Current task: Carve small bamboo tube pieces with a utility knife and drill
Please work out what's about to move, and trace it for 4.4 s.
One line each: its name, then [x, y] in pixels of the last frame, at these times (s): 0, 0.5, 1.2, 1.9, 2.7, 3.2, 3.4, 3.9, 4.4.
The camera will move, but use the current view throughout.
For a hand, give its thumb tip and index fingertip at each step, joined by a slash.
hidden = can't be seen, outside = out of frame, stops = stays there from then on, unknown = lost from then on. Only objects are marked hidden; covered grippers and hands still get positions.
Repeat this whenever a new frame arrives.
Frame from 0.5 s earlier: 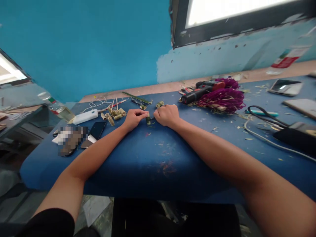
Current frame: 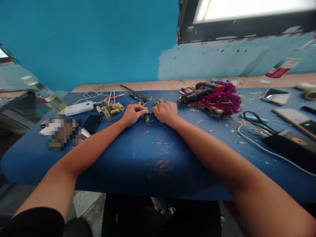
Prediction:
short green bamboo tube: [147, 117] [146, 117] [146, 115] [148, 114] [156, 112] [156, 112] [156, 112] [154, 112] [146, 116]
red and black utility knife: [152, 114] [151, 114] hidden hidden [167, 101] [168, 101] [168, 101] [165, 104] [166, 113]
left hand: [148, 111]/[147, 112] [148, 111]/[148, 111] [148, 111]/[148, 112] [149, 111]/[147, 110] [145, 117]/[151, 112] [150, 117]/[157, 115] [148, 119]/[154, 118] [155, 115]/[153, 111] [149, 120]/[150, 112]
right hand: [155, 105]/[158, 110] [155, 105]/[156, 109] [151, 109]/[155, 111] [152, 104]/[155, 108] [164, 89]/[165, 102] unknown

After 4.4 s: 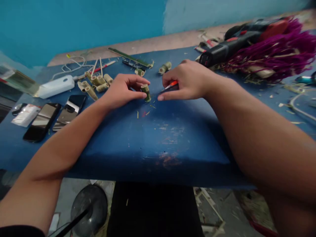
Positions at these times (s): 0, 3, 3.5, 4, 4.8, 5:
short green bamboo tube: [146, 93] [155, 94] [138, 71] [139, 75] [141, 77] [142, 75]
red and black utility knife: [174, 84] hidden [172, 68] [163, 78] [161, 81] [164, 76]
left hand: [148, 98]/[149, 86] [154, 104]/[155, 100] [132, 69]/[128, 71] [133, 70]/[132, 71] [137, 78]/[131, 75] [138, 76]/[130, 75]

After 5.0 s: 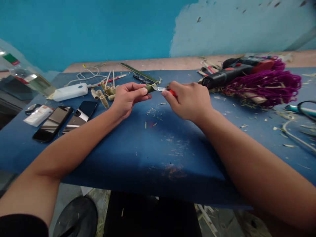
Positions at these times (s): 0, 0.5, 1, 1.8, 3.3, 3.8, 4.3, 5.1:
short green bamboo tube: [150, 88] [146, 88] [156, 90] [149, 87] [147, 97] [147, 103] [150, 105] [149, 94]
red and black utility knife: [171, 92] [166, 91] [174, 86] [160, 96] [174, 88] [171, 102] [171, 101] [178, 88]
left hand: [149, 90]/[142, 89] [146, 90]/[140, 87] [153, 99]/[146, 93] [151, 93]/[146, 89] [145, 98]/[142, 90] [149, 108]/[149, 97] [150, 111]/[153, 109] [149, 93]/[143, 89]
right hand: [159, 93]/[165, 96] [158, 89]/[162, 95] [168, 84]/[174, 95] [152, 92]/[162, 104] [171, 91]/[170, 91] [163, 104]/[167, 106] [163, 106]/[167, 106] [169, 92]/[173, 95]

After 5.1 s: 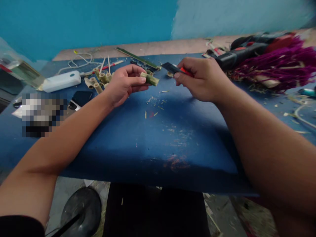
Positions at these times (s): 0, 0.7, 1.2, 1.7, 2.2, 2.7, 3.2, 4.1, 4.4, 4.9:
short green bamboo tube: [150, 80] [150, 73] [148, 73] [147, 68] [152, 74] [151, 70] [152, 73] [148, 68] [149, 71] [151, 73]
red and black utility knife: [182, 71] [175, 80] [173, 81] [177, 69] [170, 84] [197, 58] [167, 81] [198, 53] [161, 81] [160, 82]
left hand: [149, 78]/[143, 74] [151, 70]/[143, 70] [151, 71]/[143, 75] [148, 71]/[137, 71] [159, 79]/[154, 73] [155, 73]/[151, 70] [152, 79]/[153, 73] [146, 73]/[145, 68] [151, 75]/[146, 69] [151, 76]/[149, 69]
right hand: [172, 77]/[176, 81] [160, 82]/[170, 87] [159, 81]/[168, 88] [169, 70]/[179, 81] [156, 83]/[168, 92] [185, 58]/[193, 73] [156, 79]/[167, 91] [195, 48]/[191, 69] [155, 82]/[159, 90] [154, 80]/[158, 90]

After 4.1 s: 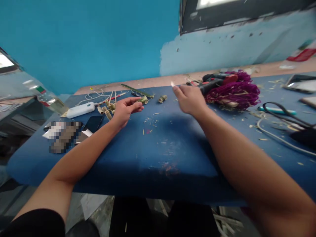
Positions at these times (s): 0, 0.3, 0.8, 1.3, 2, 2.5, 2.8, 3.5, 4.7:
short green bamboo tube: [143, 101] [144, 102] [145, 104] [143, 100] [143, 102] [145, 106] stops
red and black utility knife: [176, 90] [153, 108] [153, 108] [166, 97] [154, 107] [153, 108] [153, 110] [189, 86] [156, 108]
right hand: [173, 87]/[175, 98] [149, 109]/[153, 114] [148, 107]/[153, 114] [166, 96]/[168, 105] [150, 108]/[157, 112] [149, 109]/[157, 114] [148, 111]/[155, 116] [180, 84]/[181, 95] [149, 107]/[156, 111]

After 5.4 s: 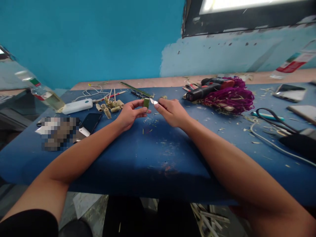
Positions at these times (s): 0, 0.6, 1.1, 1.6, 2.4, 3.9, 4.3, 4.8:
short green bamboo tube: [146, 104] [148, 105] [143, 109] [148, 110] [145, 105] [143, 108] stops
red and black utility knife: [159, 105] [159, 107] [165, 105] [165, 106] [162, 108] [161, 111] [160, 112] [162, 111]
left hand: [150, 109]/[149, 103] [149, 109]/[149, 106] [144, 106]/[141, 106] [147, 103]/[146, 110] [142, 98]/[143, 105] [143, 101]/[136, 109] [142, 102]/[134, 110] [142, 101]/[140, 114]
right hand: [153, 104]/[163, 111] [154, 106]/[163, 111] [160, 106]/[159, 106] [150, 111]/[153, 109] [152, 111]/[163, 114] [154, 112]/[161, 118] [153, 113]/[159, 116] [155, 112]/[160, 113]

